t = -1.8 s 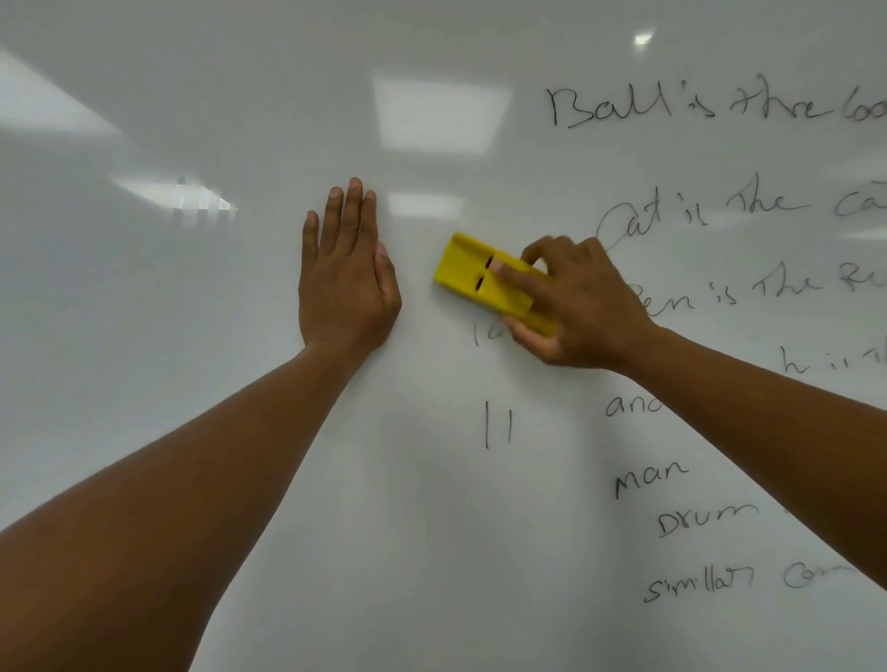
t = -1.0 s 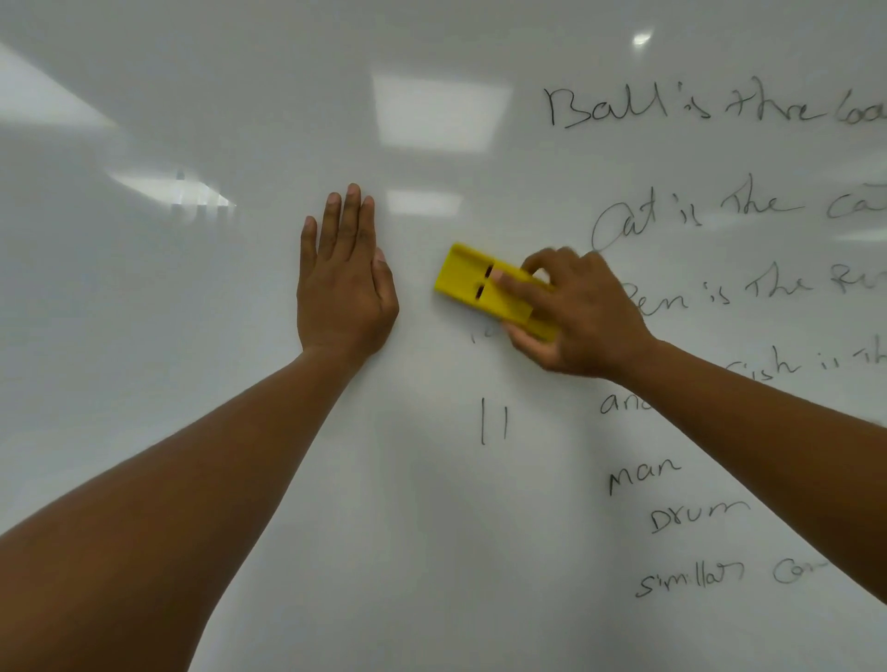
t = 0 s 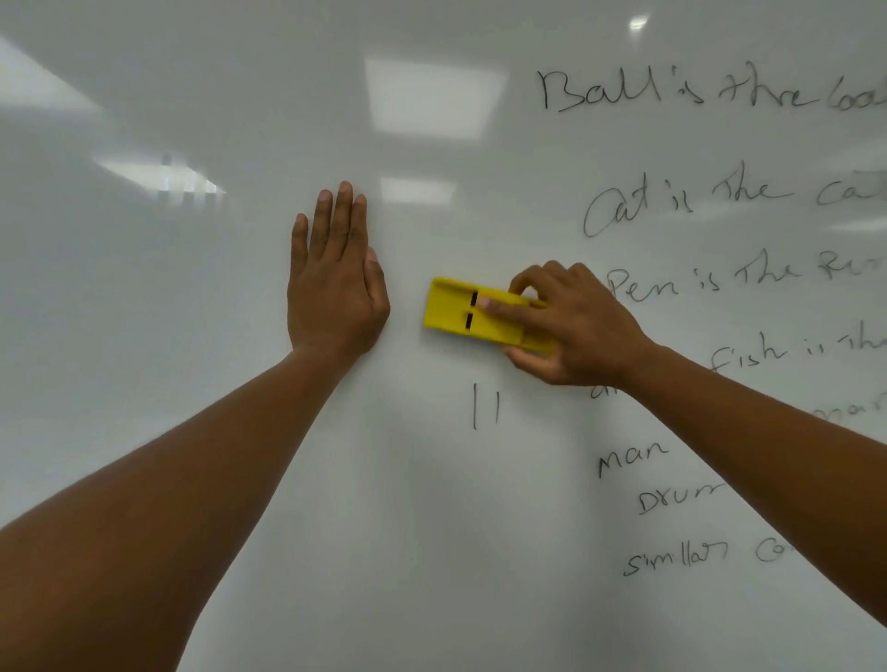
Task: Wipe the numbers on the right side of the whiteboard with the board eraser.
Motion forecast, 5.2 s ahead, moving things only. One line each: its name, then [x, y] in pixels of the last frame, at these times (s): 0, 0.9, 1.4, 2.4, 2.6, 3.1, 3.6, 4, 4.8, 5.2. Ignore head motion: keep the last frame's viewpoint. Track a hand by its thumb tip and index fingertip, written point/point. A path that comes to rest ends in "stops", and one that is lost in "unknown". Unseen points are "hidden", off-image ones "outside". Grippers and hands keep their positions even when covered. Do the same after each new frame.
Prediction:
yellow board eraser: [491, 316] [491, 371] [494, 401] [494, 418] [509, 349] [502, 398] [494, 428] [506, 355] [497, 406] [515, 284]
left hand: [362, 251]/[349, 194] [362, 262]/[349, 206] [361, 276]/[349, 220] [362, 307]/[349, 251] [362, 310]/[349, 255] [363, 326]/[348, 271] [363, 333]/[347, 281] [361, 339]/[346, 285] [364, 354]/[348, 301] [380, 354]/[359, 301]
right hand: [505, 341]/[483, 290] [505, 392]/[480, 346] [509, 420]/[481, 376] [510, 435]/[480, 396] [517, 380]/[508, 329] [519, 417]/[492, 375] [515, 437]/[479, 410] [516, 386]/[501, 337] [520, 423]/[485, 391] [523, 319]/[521, 266]

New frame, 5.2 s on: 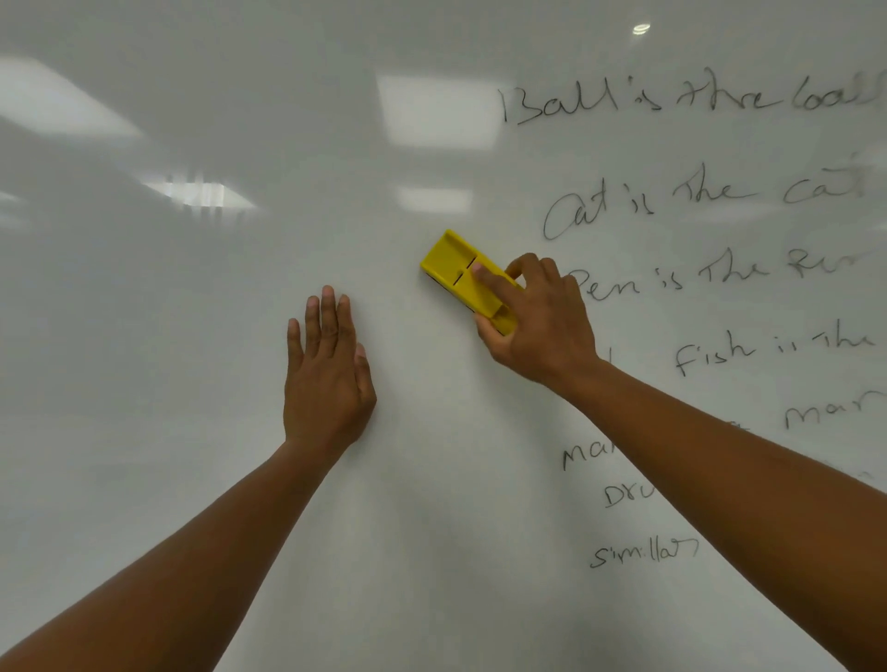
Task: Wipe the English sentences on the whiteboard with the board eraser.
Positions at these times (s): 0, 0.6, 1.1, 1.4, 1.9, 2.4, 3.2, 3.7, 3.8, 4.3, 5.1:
yellow board eraser: [475, 283] [476, 198] [511, 150] [579, 106] [607, 83] [586, 94] [610, 95] [589, 95] [608, 82] [590, 85] [548, 97]
left hand: [352, 347]/[334, 299] [421, 264]/[408, 213] [468, 212]/[459, 163] [488, 187]/[475, 136] [494, 181]/[477, 129] [492, 181]/[477, 130] [492, 185]/[477, 134] stops
right hand: [483, 315]/[481, 265] [483, 230]/[485, 177] [514, 184]/[528, 127] [577, 137]/[602, 85] [601, 113]/[627, 63] [583, 127]/[603, 76] [608, 126]/[630, 76] [589, 126]/[608, 75] [600, 108]/[625, 62] [585, 117]/[609, 69] [542, 129]/[559, 78]

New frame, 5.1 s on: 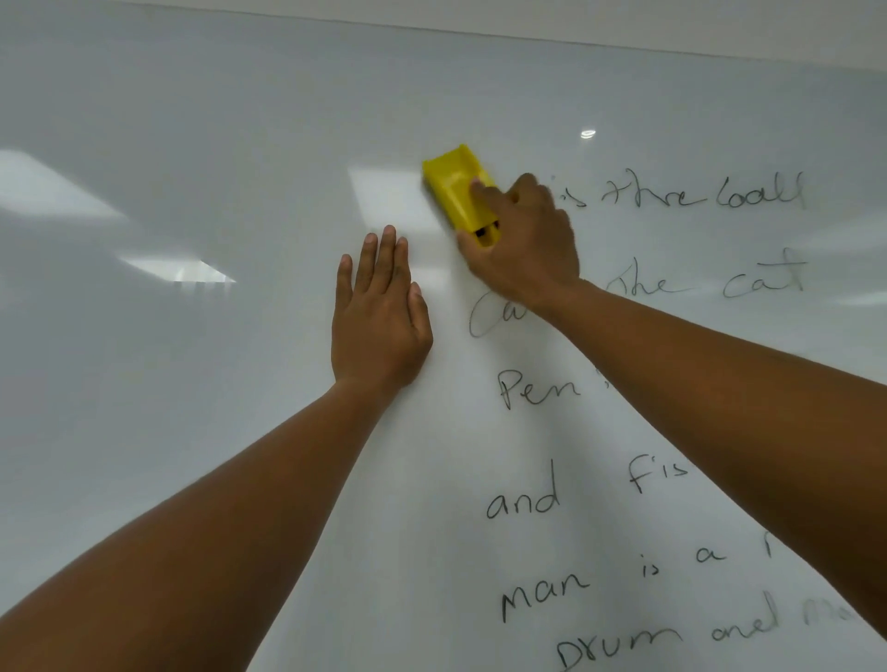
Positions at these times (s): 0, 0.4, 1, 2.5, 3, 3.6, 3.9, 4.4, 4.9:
yellow board eraser: [466, 197] [529, 181] [493, 188] [615, 193] [585, 204] [613, 200] [639, 200] [685, 202] [672, 203]
left hand: [408, 286]/[393, 236] [408, 287]/[392, 236] [407, 288]/[392, 238] [411, 290]/[394, 239] [409, 297]/[393, 247] [428, 248]/[413, 201] stops
right hand: [460, 228]/[477, 179] [525, 206]/[547, 164] [495, 216]/[509, 168] [608, 222]/[635, 180] [587, 234]/[603, 185] [612, 232]/[632, 180] [626, 229]/[656, 182] [670, 226]/[705, 185] [659, 229]/[690, 185]

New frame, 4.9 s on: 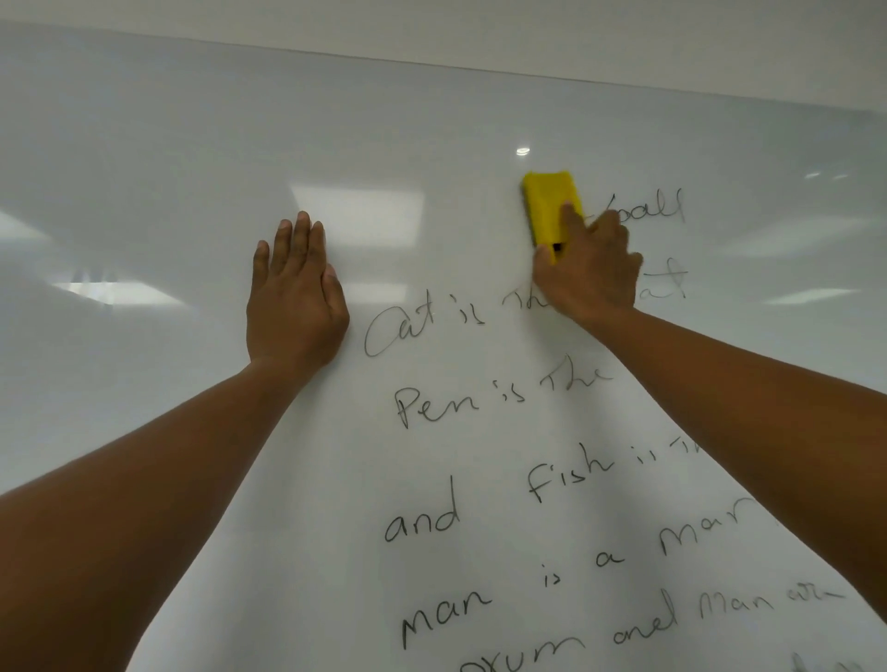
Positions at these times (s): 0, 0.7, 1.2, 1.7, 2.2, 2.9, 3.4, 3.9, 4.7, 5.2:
yellow board eraser: [556, 219] [584, 217] [493, 244] [601, 223] [617, 218] [644, 208] [608, 203] [633, 203] [703, 229] [684, 213]
left hand: [320, 269]/[307, 221] [318, 271]/[305, 223] [317, 275]/[305, 227] [318, 276]/[304, 229] [320, 280]/[303, 232] [323, 280]/[303, 231] [382, 237]/[370, 194] [401, 225]/[380, 182] [400, 226]/[381, 182] [392, 229]/[381, 183]
right hand: [544, 244]/[572, 201] [568, 242]/[601, 206] [505, 278]/[506, 223] [582, 242]/[619, 210] [600, 238]/[634, 204] [625, 224]/[655, 213] [597, 221]/[624, 194] [624, 222]/[648, 198] [678, 236]/[708, 240] [660, 223]/[691, 219]

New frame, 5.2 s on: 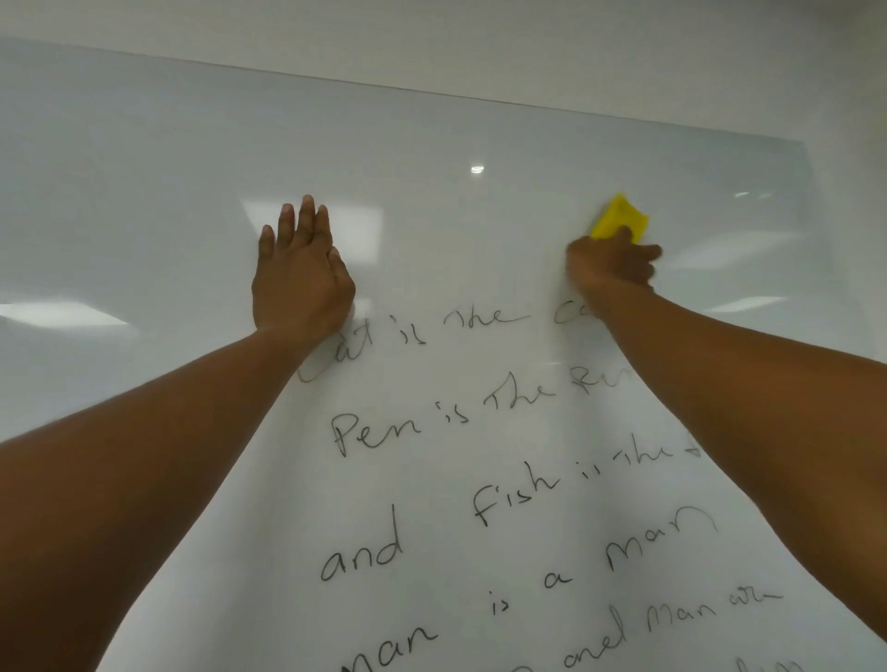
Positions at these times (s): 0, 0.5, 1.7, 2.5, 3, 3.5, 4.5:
yellow board eraser: [614, 231] [514, 215] [487, 204] [567, 202] [396, 234] [341, 312] [343, 331]
left hand: [324, 249]/[312, 202] [303, 261]/[298, 214] [263, 299]/[259, 248] [260, 315]/[247, 263] [266, 332]/[250, 282] [261, 357]/[246, 303] [254, 370]/[237, 316]
right hand: [591, 241]/[621, 237] [506, 238]/[530, 205] [479, 226]/[502, 196] [553, 217]/[581, 196] [405, 268]/[404, 227] [355, 354]/[353, 306] [335, 373]/[355, 328]

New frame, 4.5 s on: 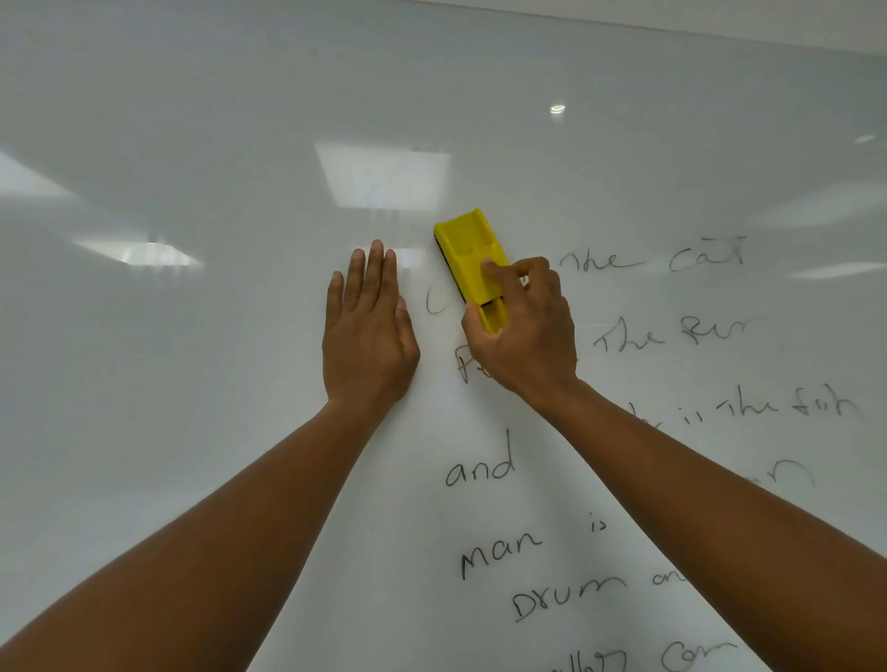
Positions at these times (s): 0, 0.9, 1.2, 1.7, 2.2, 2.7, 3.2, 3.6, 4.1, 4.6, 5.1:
yellow board eraser: [477, 267] [488, 237] [463, 302] [471, 313] [470, 308] [476, 326] [503, 301] [575, 242] [603, 240] [577, 273] [612, 276]
left hand: [393, 300]/[378, 249] [393, 311]/[374, 260] [388, 324]/[370, 275] [387, 337]/[369, 287] [386, 338]/[369, 289] [386, 340]/[369, 290] [388, 343]/[368, 293] [386, 343]/[368, 291] [390, 344]/[369, 291] [427, 299]/[407, 248] [498, 270]/[489, 220]
right hand: [469, 306]/[486, 265] [483, 275]/[498, 236] [481, 335]/[473, 296] [491, 344]/[475, 309] [488, 338]/[473, 298] [496, 358]/[478, 320] [519, 336]/[510, 293] [573, 275]/[586, 236] [600, 276]/[613, 235] [590, 310]/[591, 266] [622, 314]/[628, 271]

